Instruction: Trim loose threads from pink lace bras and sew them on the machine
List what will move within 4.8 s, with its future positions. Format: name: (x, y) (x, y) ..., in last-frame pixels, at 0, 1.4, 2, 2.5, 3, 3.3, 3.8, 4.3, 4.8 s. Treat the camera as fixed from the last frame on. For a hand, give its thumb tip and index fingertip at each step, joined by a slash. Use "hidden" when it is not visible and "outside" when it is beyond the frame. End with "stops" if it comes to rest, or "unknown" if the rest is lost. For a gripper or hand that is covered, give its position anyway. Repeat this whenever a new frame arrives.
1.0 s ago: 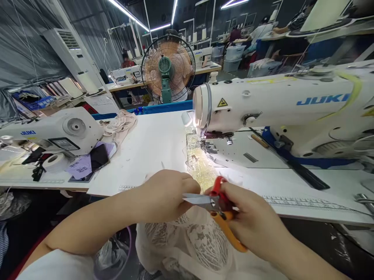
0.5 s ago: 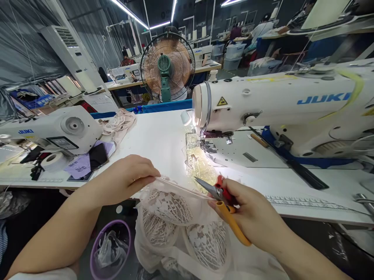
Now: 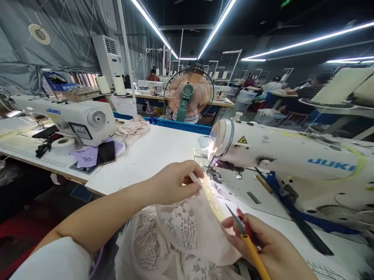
scissors with red and orange handles: (245, 236) (237, 211) (234, 215) (241, 194) (244, 191) (241, 187) (237, 182) (227, 198) (225, 200)
pale pink lace bra: (190, 226) (194, 226) (186, 228) (191, 233) (186, 229) (191, 231) (189, 228) (185, 201) (188, 201)
left hand: (198, 186)/(201, 181) (209, 190)/(208, 195) (206, 194)/(200, 197) (201, 185)/(198, 194) (211, 192)/(206, 198) (203, 189)/(205, 197) (215, 190)/(203, 198) (182, 170)/(182, 173) (180, 169)/(178, 172)
right hand: (227, 230)/(232, 234) (216, 200)/(224, 208) (211, 199)/(219, 210) (209, 193)/(219, 192) (209, 189)/(222, 192) (208, 189)/(221, 191) (207, 187)/(222, 185) (213, 202)/(224, 205) unknown

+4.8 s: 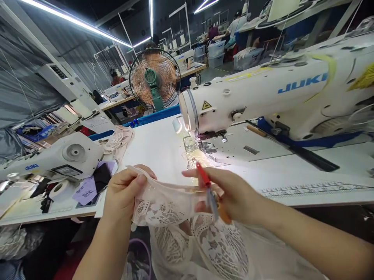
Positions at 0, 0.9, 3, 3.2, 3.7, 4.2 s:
pale pink lace bra: (167, 204) (183, 217) (181, 238) (184, 227) (185, 231) (186, 232)
left hand: (147, 176)/(149, 178) (154, 181)/(155, 185) (170, 239)/(176, 242) (166, 206)/(174, 212) (162, 205)/(170, 213) (154, 218)/(162, 217)

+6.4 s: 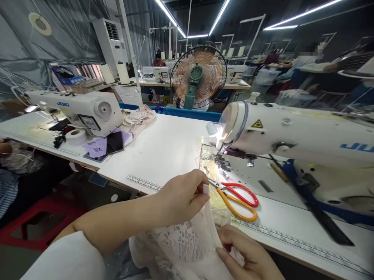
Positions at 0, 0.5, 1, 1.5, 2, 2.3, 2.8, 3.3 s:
scissors with red and orange handles: (233, 198) (233, 198) (233, 198) (232, 196) (233, 225) (227, 221) (224, 222) (222, 220)
pale pink lace bra: (190, 241) (201, 241) (196, 227) (186, 219) (184, 223) (182, 223) stops
left hand: (205, 195)/(206, 191) (217, 199)/(225, 181) (217, 198)/(206, 203) (201, 191)/(192, 192) stops
right hand: (218, 247)/(220, 258) (224, 195)/(223, 202) (220, 189)/(219, 191) (248, 210)/(243, 207) (233, 245)/(222, 233) (225, 244)/(216, 229) (221, 242)/(214, 233) (214, 221)/(227, 235)

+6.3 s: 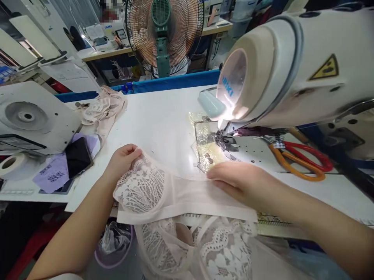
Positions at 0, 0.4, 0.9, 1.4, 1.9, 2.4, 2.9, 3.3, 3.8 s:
pale pink lace bra: (169, 193) (160, 196) (157, 194) (151, 187) (152, 211) (173, 222) (187, 216) (187, 233) outside
left hand: (145, 150)/(141, 154) (139, 148)/(135, 151) (132, 147)/(129, 149) (119, 147)/(119, 151) (116, 165)/(113, 167) (178, 201)/(172, 205) (167, 197)/(161, 204) (154, 214)/(157, 218) (153, 231)/(132, 234)
right hand: (226, 182)/(215, 179) (165, 179)/(163, 170) (169, 179)/(173, 178) (174, 171)/(178, 178) (182, 200)/(182, 212) (191, 201)/(186, 205) (240, 202)/(231, 197) (263, 210)/(260, 209) (254, 234)/(253, 229)

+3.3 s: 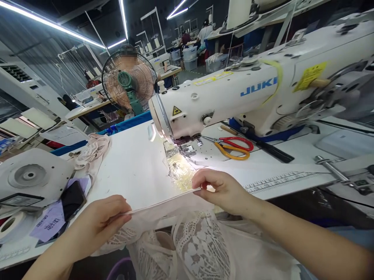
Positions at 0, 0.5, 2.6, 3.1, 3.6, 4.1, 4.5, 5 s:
pale pink lace bra: (149, 220) (137, 250) (165, 173) (156, 186) (152, 180) (152, 177) (151, 175) (151, 173)
left hand: (128, 215)/(132, 219) (122, 221)/(111, 229) unknown
right hand: (195, 190)/(194, 190) (191, 207)/(192, 205) (194, 211)/(199, 206) (200, 190)/(195, 181) (202, 203)/(191, 193) (198, 196)/(188, 187) (197, 196)/(187, 187) (193, 194)/(183, 181)

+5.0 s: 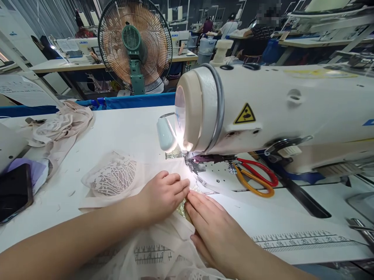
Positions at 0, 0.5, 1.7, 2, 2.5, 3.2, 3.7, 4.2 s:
pale pink lace bra: (140, 183) (141, 178) (142, 192) (139, 192) (136, 211) (148, 196) (145, 198) (141, 199)
left hand: (183, 194)/(189, 191) (176, 188)/(186, 186) (164, 172)/(175, 172) (154, 176)/(166, 170) (103, 188)/(112, 173) (180, 157)/(176, 158) (176, 173)/(183, 167) (176, 189)/(185, 179)
right hand: (194, 231)/(183, 205) (197, 231)/(182, 211) (191, 246)/(179, 234) (176, 234)/(173, 234) (195, 241)/(202, 242) (178, 208)/(177, 199) (175, 214)/(174, 208) (177, 214)/(176, 213)

